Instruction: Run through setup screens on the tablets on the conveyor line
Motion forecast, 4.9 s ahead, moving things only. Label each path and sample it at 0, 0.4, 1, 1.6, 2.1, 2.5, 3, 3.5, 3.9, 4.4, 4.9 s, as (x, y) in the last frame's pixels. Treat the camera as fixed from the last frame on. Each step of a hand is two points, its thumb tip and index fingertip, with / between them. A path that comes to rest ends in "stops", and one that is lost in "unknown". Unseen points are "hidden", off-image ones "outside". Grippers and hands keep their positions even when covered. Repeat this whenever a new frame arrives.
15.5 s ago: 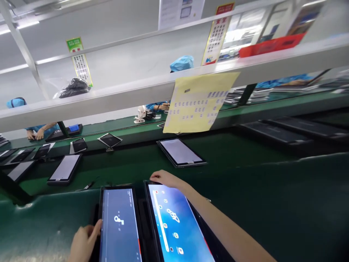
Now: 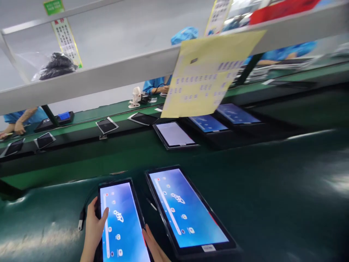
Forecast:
black-framed tablet: (122, 223) (122, 220) (122, 220) (122, 221) (122, 221) (122, 218) (122, 217) (126, 218) stops
black-framed tablet: (184, 207) (184, 207) (183, 212) (182, 213) (184, 212) (185, 215) (184, 214) stops
left hand: (106, 206)/(96, 198) (98, 205)/(97, 198) (99, 204)/(97, 198) (101, 204)/(97, 197) (102, 203)/(97, 196) (102, 203)/(98, 196) (100, 205)/(101, 209) (101, 201)/(110, 205) (102, 203)/(104, 205) stops

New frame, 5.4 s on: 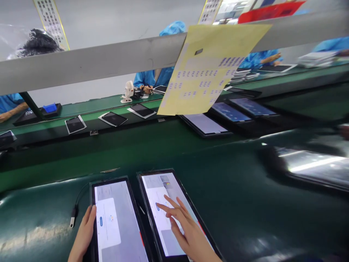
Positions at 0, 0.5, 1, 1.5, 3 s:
left hand: (92, 207)/(92, 206) (93, 206)/(98, 205) (94, 206)/(98, 206) (92, 206)/(93, 205) (93, 205)/(95, 205)
right hand: (171, 219)/(159, 209) (120, 243)/(104, 229) (121, 238)/(105, 224) (165, 222)/(156, 218) (129, 219)/(117, 206)

